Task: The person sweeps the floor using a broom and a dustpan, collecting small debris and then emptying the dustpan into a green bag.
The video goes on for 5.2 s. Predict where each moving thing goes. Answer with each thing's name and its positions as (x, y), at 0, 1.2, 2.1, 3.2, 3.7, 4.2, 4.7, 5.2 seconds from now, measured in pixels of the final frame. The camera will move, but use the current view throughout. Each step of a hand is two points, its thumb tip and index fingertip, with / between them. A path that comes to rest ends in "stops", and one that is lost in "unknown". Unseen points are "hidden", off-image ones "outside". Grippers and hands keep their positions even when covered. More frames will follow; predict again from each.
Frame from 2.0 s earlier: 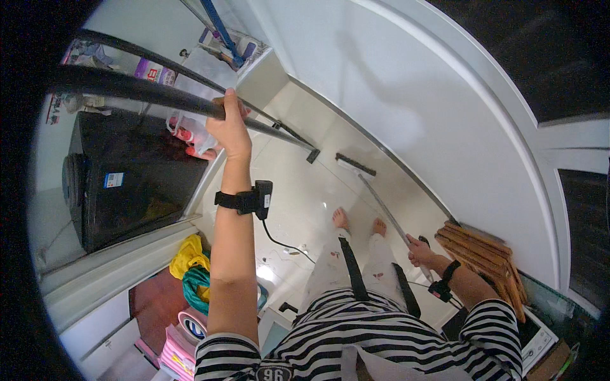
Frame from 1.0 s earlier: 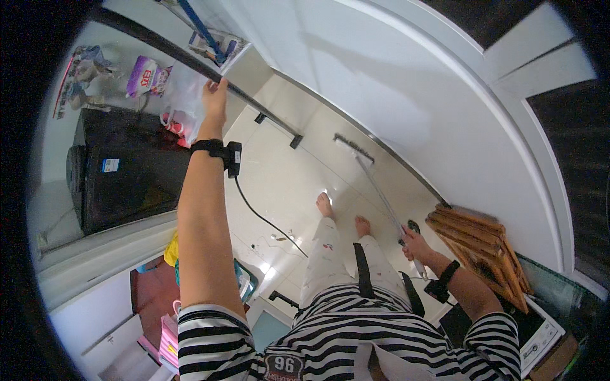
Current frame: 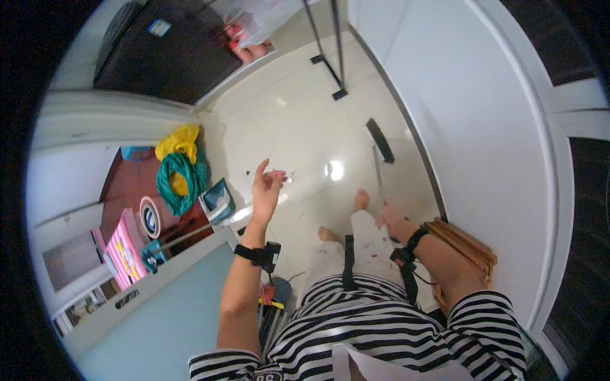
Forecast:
broom with metal handle and black bristles: (378, 170) (285, 212) (256, 141) (222, 137) (287, 122) (303, 124) (294, 122) (225, 139)
small dark piece of debris: (248, 172) (248, 172) (248, 172) (248, 172) (255, 169) (245, 160) hidden hidden
left hand: (279, 175)/(269, 161) (246, 276)/(242, 269) (215, 240)/(218, 241) (237, 189)/(238, 190) (259, 172)/(258, 172) (248, 161)/(248, 163) (231, 166)/(234, 169) (162, 230)/(154, 226)
right hand: (378, 203)/(377, 207) (299, 224)/(301, 229) (307, 146)/(302, 137) (260, 129)/(253, 126) (338, 118)/(338, 115) (349, 130)/(354, 126) (343, 132)/(350, 131) (267, 121)/(258, 118)

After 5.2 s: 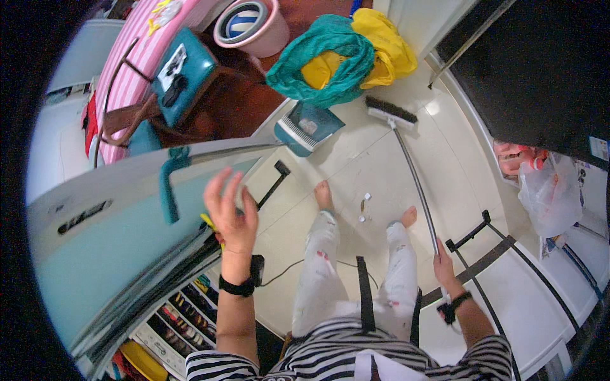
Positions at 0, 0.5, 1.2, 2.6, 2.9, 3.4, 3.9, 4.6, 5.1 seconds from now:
broom with metal handle and black bristles: (408, 160) (392, 187) (420, 186) (385, 260) (366, 250) (350, 274) (389, 264) (425, 229) (384, 302)
teal long-handled dustpan: (306, 129) (308, 128) (302, 169) (325, 274) (330, 274) (337, 282) (337, 273) (347, 258) (346, 258)
left hand: (242, 190)/(237, 174) (199, 180)/(178, 162) (217, 332)/(198, 322) outside outside outside outside (320, 374)/(307, 371) (324, 369)/(307, 365)
right hand: (437, 255)/(441, 238) (437, 260)/(437, 242) (460, 243)/(458, 226) (448, 286)/(443, 273) (422, 266)/(415, 254) (405, 268)/(391, 262) (458, 253)/(449, 246) (451, 252)/(444, 238) (423, 319)/(420, 307)

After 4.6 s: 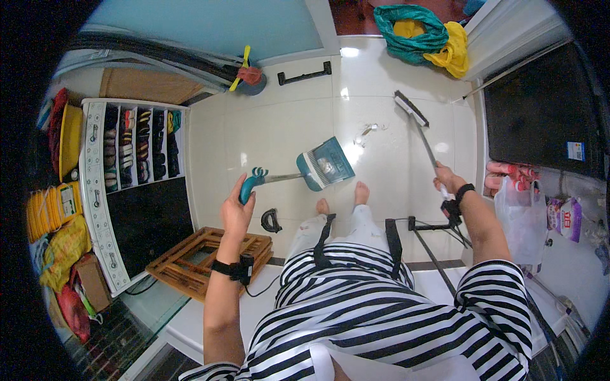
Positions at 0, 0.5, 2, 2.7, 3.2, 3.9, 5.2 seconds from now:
broom with metal handle and black bristles: (424, 140) (354, 187) (337, 216) (440, 186) (391, 169) (349, 215) (330, 209)
teal long-handled dustpan: (324, 165) (297, 183) (300, 186) (327, 180) (309, 176) (257, 195) (244, 199)
left hand: (252, 194)/(244, 175) (262, 189)/(250, 169) (246, 193)/(239, 174) (230, 202)/(223, 184) (218, 202)/(210, 187) (206, 201)/(202, 184) (183, 215)/(179, 201)
right hand: (437, 172)/(433, 163) (384, 230)/(384, 219) (365, 260)/(364, 247) (437, 218)/(441, 210) (396, 208)/(400, 197) (362, 269)/(366, 257) (347, 263)/(353, 249)

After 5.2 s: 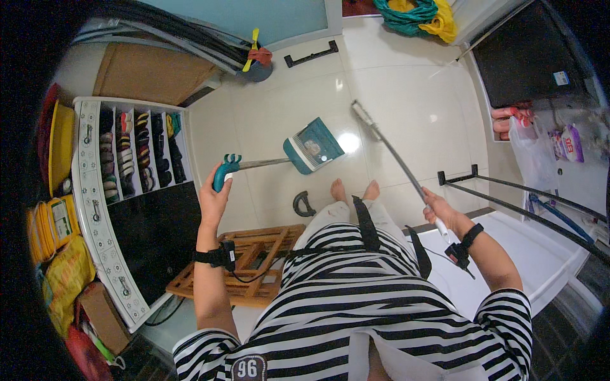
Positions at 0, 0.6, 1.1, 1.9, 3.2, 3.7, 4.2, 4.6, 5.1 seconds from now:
broom with metal handle and black bristles: (393, 152) (346, 165) (369, 150) (468, 103) (496, 82) (465, 82) (496, 124) (481, 118) (461, 88)
teal long-handled dustpan: (312, 147) (299, 160) (324, 135) (467, 60) (472, 35) (469, 35) (471, 40) (474, 41) (464, 36)
left hand: (230, 181)/(222, 166) (236, 188)/(228, 170) (251, 162)/(242, 145) (410, 38)/(401, 23) (436, 8)/(428, 0) (438, 10)/(432, 3) (431, 4)/outside (438, 8)/(436, 2) (434, 11)/(432, 4)
right hand: (425, 201)/(422, 190) (365, 185)/(369, 196) (416, 204)/(408, 193) (476, 166)/(474, 157) (498, 109)/(498, 108) (484, 117)/(478, 117) (494, 151)/(492, 153) (471, 132)/(471, 132) (482, 135)/(476, 132)

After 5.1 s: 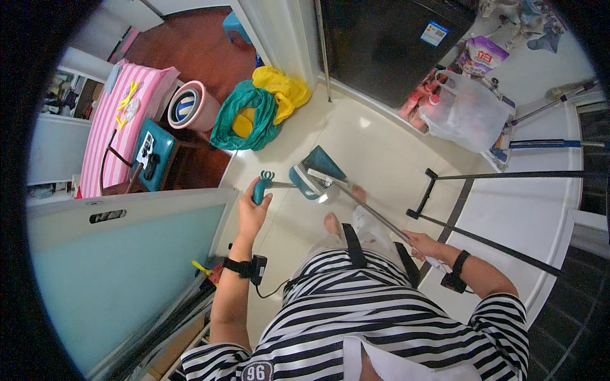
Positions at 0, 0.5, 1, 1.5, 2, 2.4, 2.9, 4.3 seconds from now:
broom with metal handle and black bristles: (360, 203) (403, 194) (424, 178) (421, 165) (407, 136) (399, 119) (409, 121) (415, 87)
teal long-handled dustpan: (315, 174) (336, 154) (358, 135) (361, 125) (359, 116) (356, 120) (373, 124) (375, 132)
left hand: (270, 197)/(260, 182) (278, 173)/(269, 153) (330, 112)/(323, 93) (349, 59)/(346, 53) (362, 42)/(372, 35) (370, 45)/(381, 43) (412, 62)/(420, 61) (420, 82)/(399, 52)
right hand: (408, 242)/(402, 232) (425, 245)/(424, 233) (452, 197)/(450, 200) (452, 163)/(447, 163) (429, 123)/(427, 121) (413, 100)/(413, 102) (427, 104)/(427, 105) (424, 63)/(427, 69)

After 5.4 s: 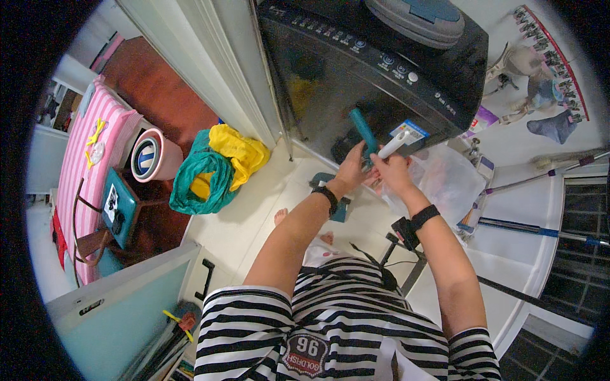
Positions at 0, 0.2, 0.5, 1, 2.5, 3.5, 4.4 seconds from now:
broom with metal handle and black bristles: (373, 165) (358, 173) (359, 179) (359, 179) hidden hidden hidden
left hand: (372, 173)/(361, 142) (351, 174)/(339, 141) (286, 180)/(276, 159) (215, 177)/(213, 169) (222, 207)/(221, 204) (128, 238)/(126, 236) (128, 231)/(126, 228)
right hand: (372, 156)/(375, 153) (372, 161)/(376, 161) (364, 215)/(365, 202) (299, 207)/(300, 206) (283, 190)/(284, 191) (138, 209)/(139, 207) (139, 206)/(140, 206)

